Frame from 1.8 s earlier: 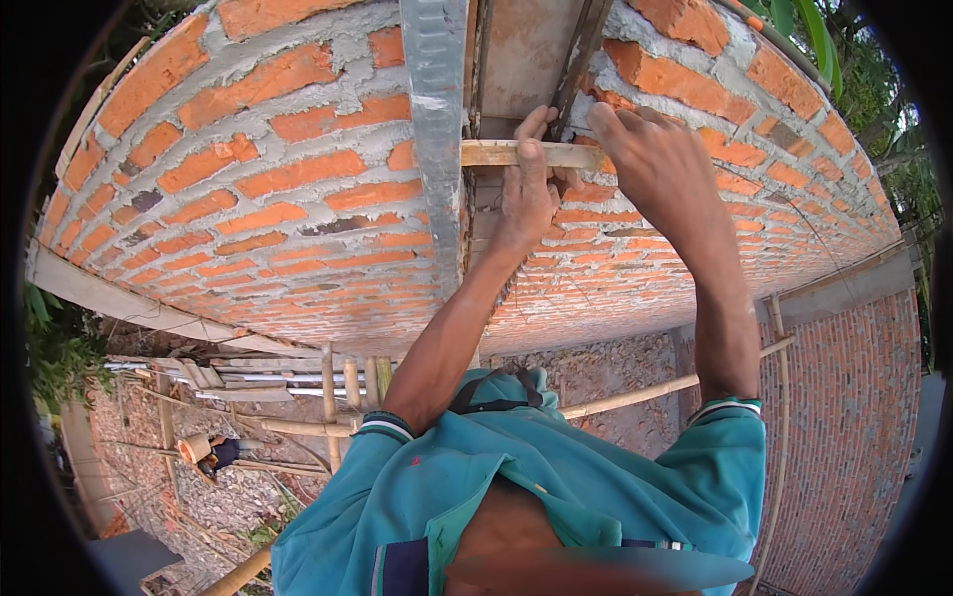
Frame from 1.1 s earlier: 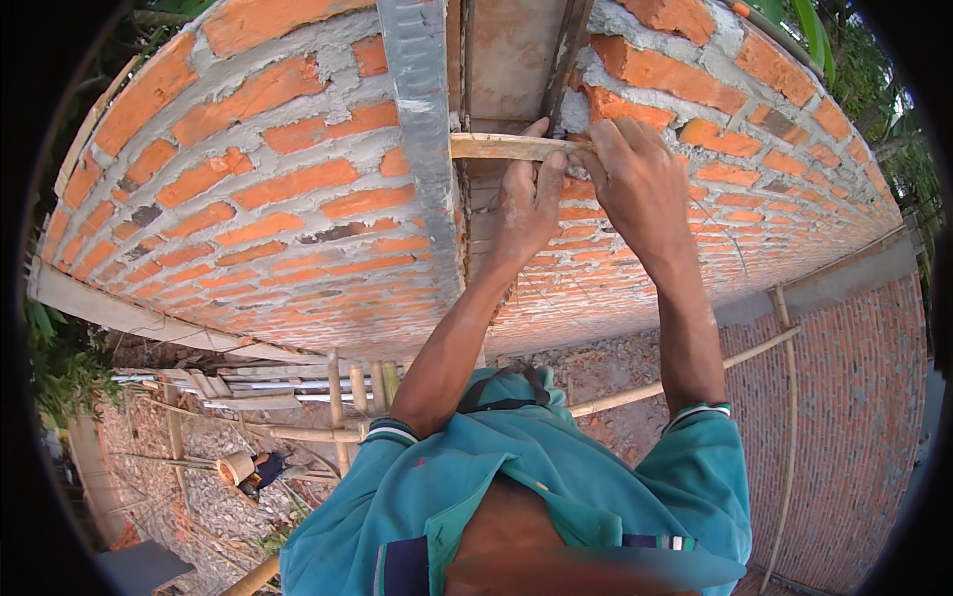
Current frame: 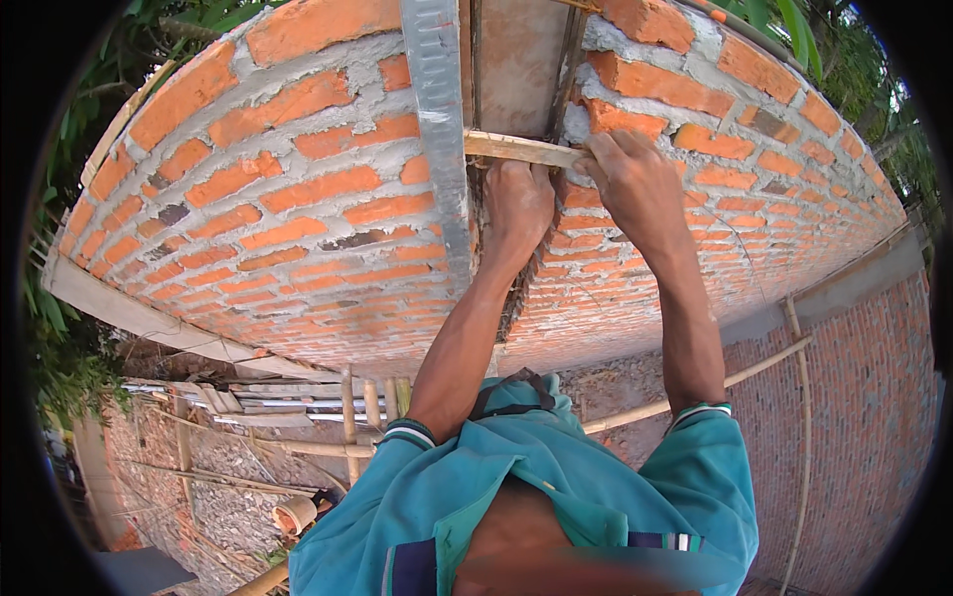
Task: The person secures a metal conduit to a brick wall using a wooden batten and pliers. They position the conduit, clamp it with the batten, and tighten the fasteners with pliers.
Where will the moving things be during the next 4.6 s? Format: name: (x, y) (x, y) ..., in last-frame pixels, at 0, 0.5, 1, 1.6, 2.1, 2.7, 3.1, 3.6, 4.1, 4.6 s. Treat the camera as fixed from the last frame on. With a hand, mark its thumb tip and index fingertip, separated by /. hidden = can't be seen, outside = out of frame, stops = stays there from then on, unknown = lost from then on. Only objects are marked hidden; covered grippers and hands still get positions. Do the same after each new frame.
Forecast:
thin tie wire: (707, 207) (699, 208) (707, 211) (709, 200) (697, 213) (708, 203) (714, 198) (711, 190) (695, 226) (704, 230)
left hand: (540, 159)/(539, 155) (527, 149)/(528, 132) (538, 160)/(542, 164) (539, 164)/(557, 172) (547, 171)/(563, 178) (535, 169)/(550, 167) (533, 168)/(547, 167) (542, 167)/(553, 169) (534, 163)/(543, 179) (530, 164)/(552, 168)
right hand: (587, 160)/(594, 151) (595, 161)/(588, 152) (588, 159)/(591, 152) (583, 161)/(605, 149) (582, 161)/(607, 158) (601, 161)/(614, 165) (595, 164)/(581, 148) (600, 171)/(577, 140) (585, 166)/(601, 143) (603, 157)/(613, 156)

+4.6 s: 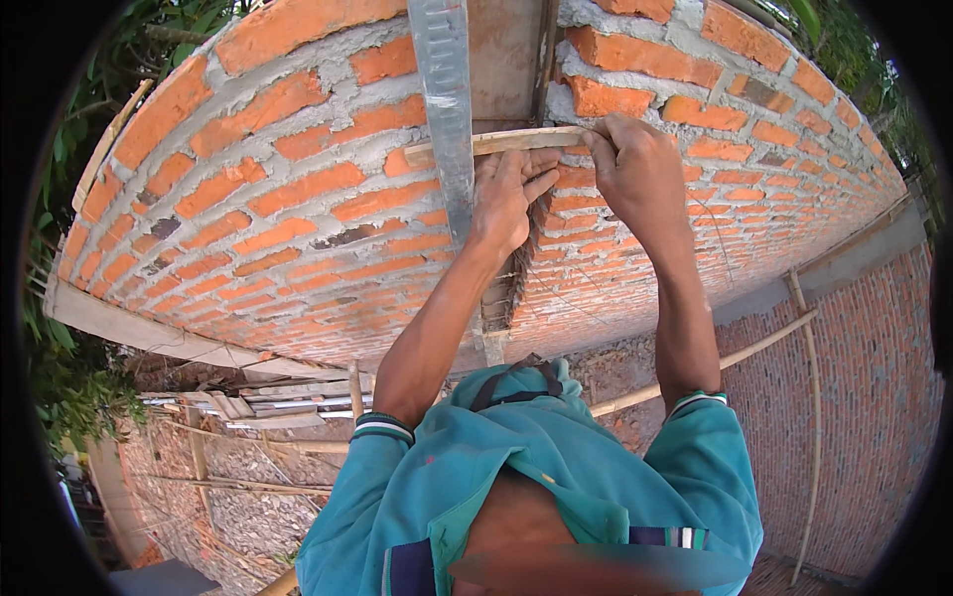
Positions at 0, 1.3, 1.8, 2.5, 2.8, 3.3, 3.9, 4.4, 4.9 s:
thin tie wire: (700, 204) (690, 191) (676, 202) (671, 202) (671, 200) (657, 200) hidden hidden hidden
left hand: (517, 148)/(540, 150) (523, 151)/(540, 162) (555, 146)/(575, 154) (550, 158)/(568, 175) (550, 152)/(561, 179) (551, 146)/(556, 175) (549, 143)/(556, 166) (551, 133)/(557, 118) (537, 145)/(559, 128)
right hand: (590, 135)/(600, 134) (581, 137)/(581, 132) (573, 155)/(575, 144) (567, 160)/(572, 131) (570, 166)/(570, 128) (571, 157)/(565, 132) (565, 160)/(563, 147) (552, 149)/(559, 152) (546, 150)/(553, 158)

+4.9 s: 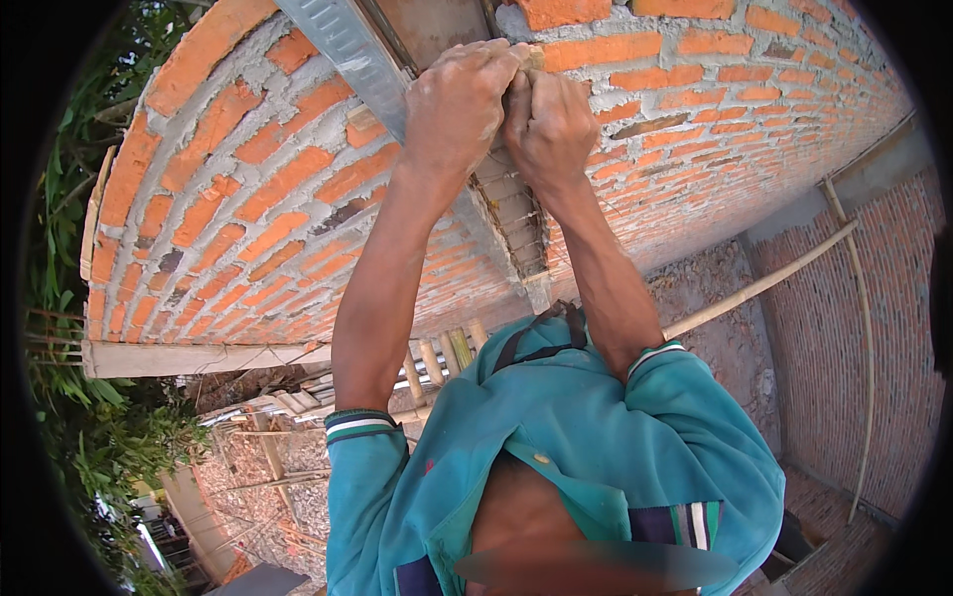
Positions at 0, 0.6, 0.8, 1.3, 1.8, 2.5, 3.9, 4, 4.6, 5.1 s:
left hand: (502, 74)/(522, 51) (504, 77)/(517, 47) (506, 78)/(518, 47) (500, 75)/(515, 48) (498, 72)/(514, 49) (500, 71)/(511, 57) (500, 78)/(506, 65) (502, 77)/(510, 62) (509, 80)/(523, 46) (465, 147)/(420, 133)
right hand: (517, 77)/(526, 84) (522, 86)/(526, 77) (516, 88)/(522, 81) (519, 69)/(524, 86) (524, 95)/(525, 71) (539, 103)/(528, 78) (532, 96)/(538, 79) (531, 97)/(538, 80) unknown

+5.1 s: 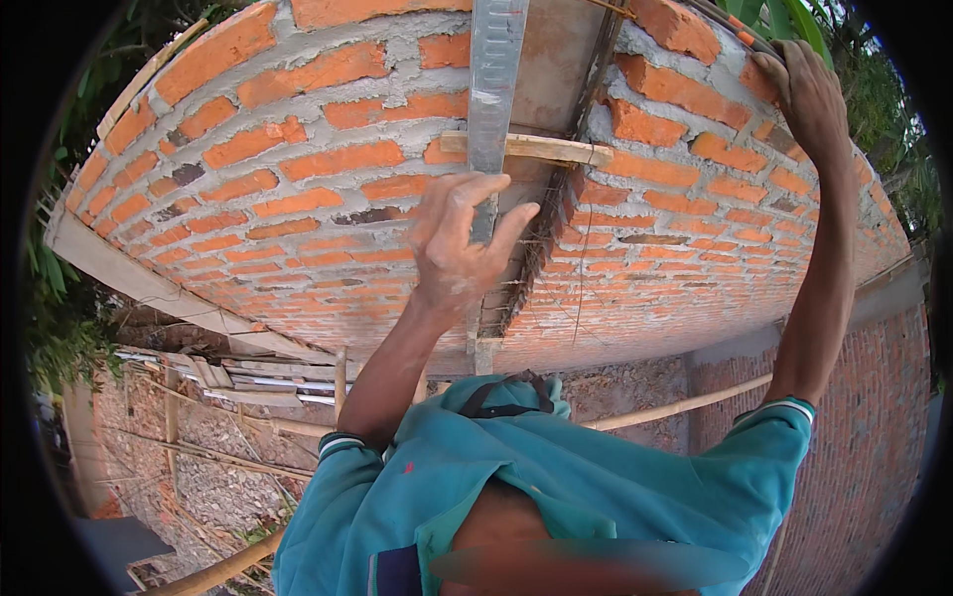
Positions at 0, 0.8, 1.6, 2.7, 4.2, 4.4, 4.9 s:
pliers with orange-banded grey handles: (743, 36) (593, 179) (620, 244) (607, 239) (638, 231) (642, 229) (645, 226)
thin tie wire: (587, 231) (587, 231) (584, 235) (589, 169) (591, 160) stops
left hand: (528, 207)/(502, 179) (441, 163)/(444, 136) (583, 218)/(579, 203) (602, 182)/(615, 208) (461, 161)/(469, 130) (447, 139)/(454, 112) (446, 163)/(446, 139)
right hand: (769, 58)/(777, 38) (610, 213)/(630, 173) (612, 265)/(635, 224) (586, 299)/(613, 262) (664, 272)/(681, 240) (677, 267)/(687, 234) (691, 267)/(695, 227)

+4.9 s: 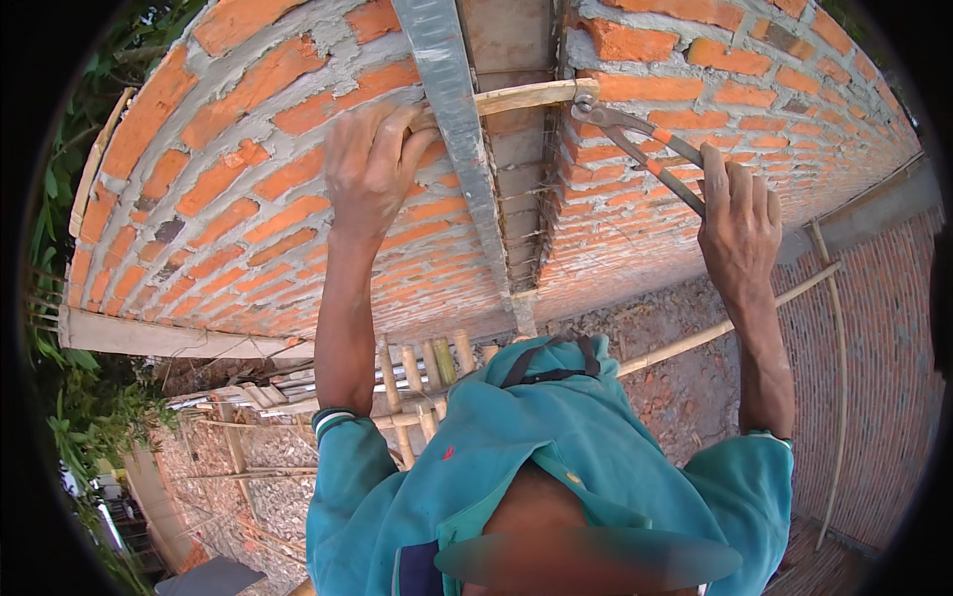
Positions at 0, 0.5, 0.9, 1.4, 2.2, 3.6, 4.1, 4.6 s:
pliers with orange-banded grey handles: (657, 150) (648, 153) (626, 178) (634, 170) (651, 142) (625, 178) (634, 174) (637, 171)
left hand: (424, 133)/(415, 109) (424, 133)/(415, 111) (423, 133)/(412, 111) (422, 134)/(410, 112) (413, 133)/(407, 116) (591, 107)/(614, 126) (589, 91)/(622, 138) (616, 100)/(633, 127)
right hand: (715, 187)/(712, 143) (690, 195)/(688, 148) (650, 245)/(626, 233) (671, 232)/(688, 173) (700, 173)/(701, 134) (665, 221)/(615, 241) (656, 238)/(659, 197) (669, 224)/(676, 184)

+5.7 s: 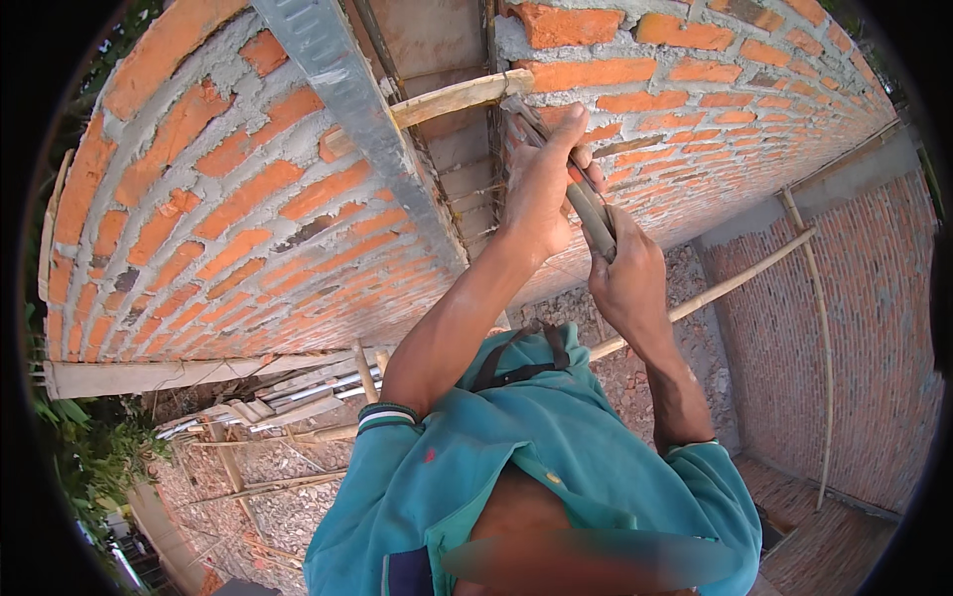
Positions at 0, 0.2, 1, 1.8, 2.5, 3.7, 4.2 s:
pliers with orange-banded grey handles: (576, 170) (563, 178) (564, 177) (565, 170) (564, 166) (591, 158) (599, 158)
left hand: (576, 105)/(585, 142) (560, 104)/(576, 139) (537, 105)/(569, 139) (566, 109)/(580, 122) (567, 116)/(582, 133) (583, 120)/(586, 114) (585, 125)/(604, 110)
right hand: (595, 237)/(607, 212) (572, 244)/(576, 243) (572, 232)/(574, 254) (577, 221)/(595, 232) (576, 228)/(571, 244) (622, 209)/(625, 193) (639, 204)/(639, 181)

